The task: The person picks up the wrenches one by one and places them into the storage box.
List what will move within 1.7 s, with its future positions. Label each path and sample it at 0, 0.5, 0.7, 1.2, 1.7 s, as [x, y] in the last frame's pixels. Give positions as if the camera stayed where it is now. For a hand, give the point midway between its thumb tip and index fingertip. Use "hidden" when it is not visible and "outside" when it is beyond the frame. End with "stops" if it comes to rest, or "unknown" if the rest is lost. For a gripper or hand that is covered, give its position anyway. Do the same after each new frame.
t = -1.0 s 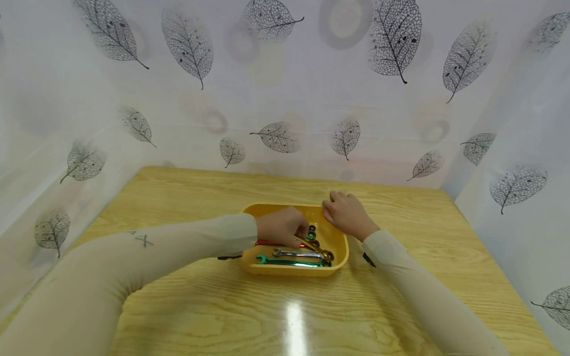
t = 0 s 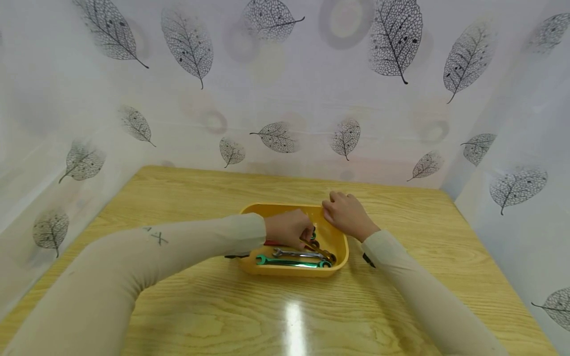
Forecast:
left hand: [304, 246] [301, 247] [297, 251] [295, 253] [293, 254]

